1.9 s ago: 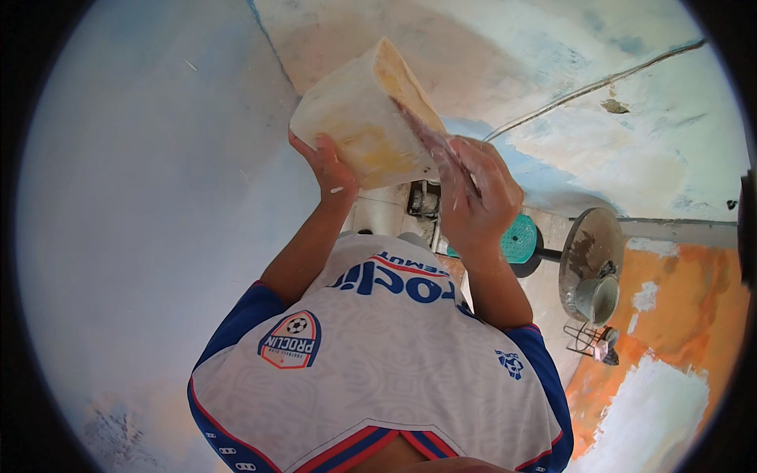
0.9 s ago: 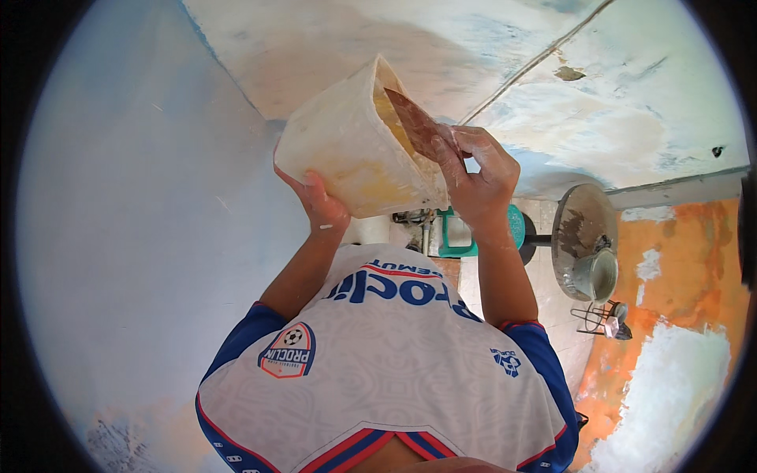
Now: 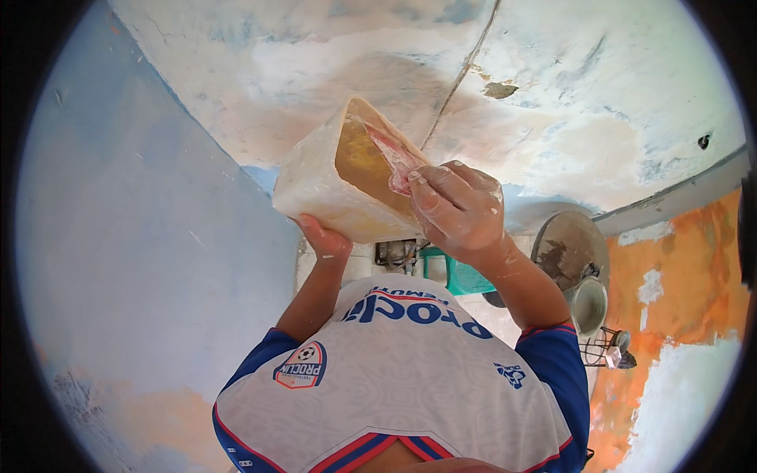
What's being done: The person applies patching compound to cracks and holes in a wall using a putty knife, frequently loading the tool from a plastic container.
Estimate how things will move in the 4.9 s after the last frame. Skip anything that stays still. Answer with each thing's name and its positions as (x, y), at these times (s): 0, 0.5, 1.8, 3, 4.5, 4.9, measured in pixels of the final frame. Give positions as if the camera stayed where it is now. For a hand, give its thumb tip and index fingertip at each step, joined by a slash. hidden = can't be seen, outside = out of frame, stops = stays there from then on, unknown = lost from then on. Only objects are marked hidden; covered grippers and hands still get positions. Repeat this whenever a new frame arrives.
cream plastic putty container: (348, 175) (372, 182) (313, 179) (233, 199) (242, 198) (239, 192)
red putty knife: (397, 158) (438, 169) (417, 115) (313, 59) (264, 80) (275, 81)
left hand: (295, 220)/(300, 178) (323, 225)/(328, 185) (277, 187)/(302, 163) (200, 212)/(221, 191) (205, 206)/(227, 190) (206, 198)/(230, 182)
right hand: (420, 194)/(414, 182) (455, 204)/(455, 192) (442, 138)/(450, 123) (326, 61)/(336, 61) (276, 86)/(288, 87) (282, 86)/(294, 89)

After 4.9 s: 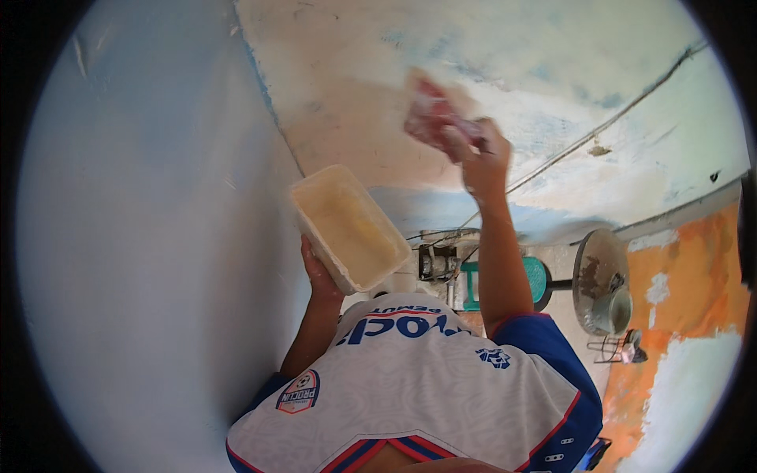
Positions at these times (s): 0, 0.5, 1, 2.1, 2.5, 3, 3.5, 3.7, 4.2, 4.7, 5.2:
cream plastic putty container: (348, 229) (344, 228) (348, 232) (352, 243) (364, 241) (359, 249) (442, 228) (469, 215) (493, 227) (497, 221) (486, 240)
red putty knife: (438, 115) (422, 118) (412, 105) (490, 122) (474, 122) (515, 131) (572, 196) (615, 207) (594, 267) (586, 247) (570, 259)
left hand: (303, 236)/(330, 216) (304, 235)/(328, 216) (312, 239)/(337, 221) (308, 249)/(333, 230) (319, 246)/(343, 229) (331, 260)/(353, 234) (405, 224)/(425, 193) (441, 210)/(460, 183) (472, 216)/(489, 191) (472, 218)/(490, 192) (457, 246)/(468, 219)
right hand: (451, 124)/(462, 130) (433, 127)/(445, 137) (423, 113)/(436, 127) (491, 121)/(490, 144) (472, 125)/(478, 143) (516, 133)/(515, 145) (592, 203)/(593, 194) (623, 221)/(625, 210) (605, 267)/(608, 259) (595, 248)/(601, 246) (594, 264)/(588, 251)

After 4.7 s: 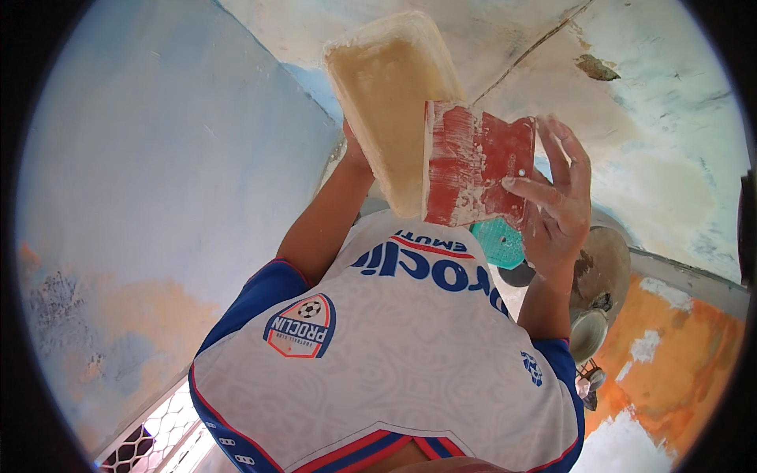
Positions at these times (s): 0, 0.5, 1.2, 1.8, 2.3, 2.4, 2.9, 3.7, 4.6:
cream plastic putty container: (390, 104) (391, 132) (421, 124) (413, 119) (409, 146) (413, 153) (386, 147) (306, 123) (309, 118)
red putty knife: (477, 166) (469, 187) (483, 178) (468, 170) (460, 175) (460, 170) (449, 157) (484, 92) (553, 62)
left hand: (346, 89)/(390, 69) (335, 122)/(375, 102) (361, 115)/(395, 91) (361, 115)/(392, 94) (369, 135)/(403, 127) (373, 138)/(407, 132) (340, 125)/(374, 121) (258, 115)/(290, 104) (262, 109)/(296, 99)
right hand: (508, 182)/(508, 176) (515, 220)/(511, 193) (505, 177)/(511, 145) (493, 163)/(497, 135) (492, 164)/(494, 138) (491, 163)/(493, 138) (470, 155)/(467, 132) (487, 105)/(501, 98) (514, 70)/(549, 62)

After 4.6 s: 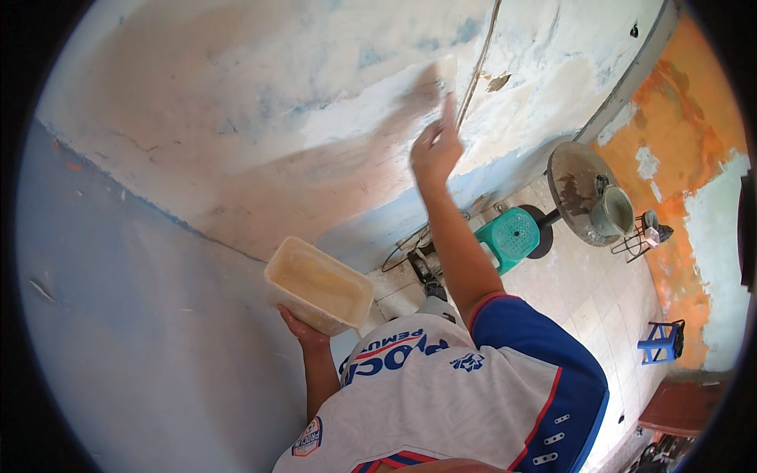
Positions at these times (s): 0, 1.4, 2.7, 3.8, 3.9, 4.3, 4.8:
cream plastic putty container: (318, 285) (326, 279) (339, 276) (327, 275) stops
red putty knife: (447, 92) (446, 73) (440, 92) (445, 90) (446, 89) (430, 92) (473, 82)
left hand: (276, 307)/(292, 280) (286, 295)/(303, 270) (294, 296)/(311, 273) (285, 294)/(302, 270) stops
right hand: (432, 120)/(446, 95) (434, 93)/(443, 70) (437, 117)/(437, 85) (448, 111)/(447, 74) (452, 115)/(451, 83) (433, 113)/(438, 86) (457, 99)/(462, 84)

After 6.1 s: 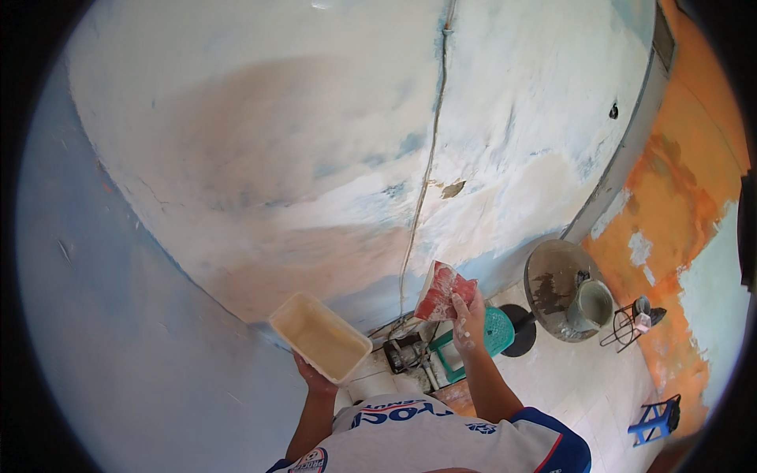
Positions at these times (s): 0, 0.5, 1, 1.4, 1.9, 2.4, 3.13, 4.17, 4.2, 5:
cream plastic putty container: (319, 338) hidden hidden hidden hidden hidden hidden hidden hidden (428, 345)
red putty knife: (445, 292) (515, 277) (486, 348) (473, 341) (475, 344) (482, 351) (473, 346) (473, 349) (476, 350) (477, 342)
right hand: (455, 293)/(460, 279) (533, 281)/(539, 260) (502, 347)/(500, 340) (488, 341)/(482, 332) (484, 348)/(477, 337) (489, 354)/(481, 344) (482, 350)/(478, 339) (479, 355)/(468, 344) (480, 354)/(470, 345) (492, 340)/(479, 327)

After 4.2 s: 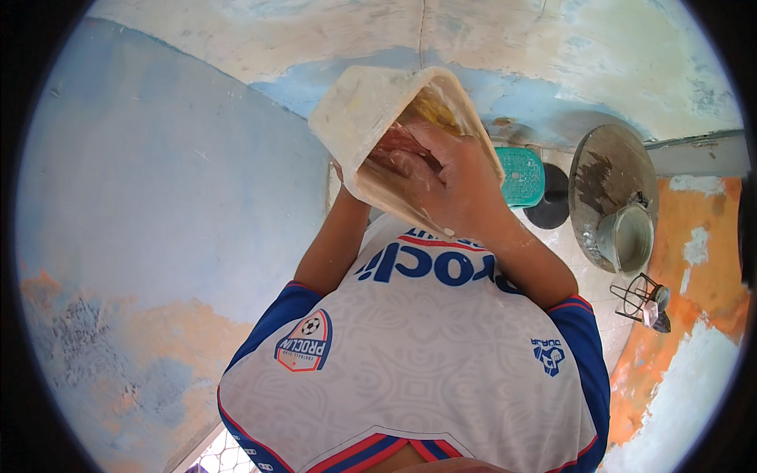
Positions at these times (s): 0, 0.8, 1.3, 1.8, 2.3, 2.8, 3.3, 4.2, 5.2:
cream plastic putty container: hidden (383, 126) (357, 89) (311, 70) (267, 90) (252, 99) (238, 108) hidden (253, 109)
red putty knife: (400, 147) (404, 134) (409, 69) (364, 6) outside outside outside outside outside
right hand: (403, 157)/(393, 133) (429, 143)/(424, 115) (420, 81)/(431, 71) (373, 9)/outside outside outside outside outside outside

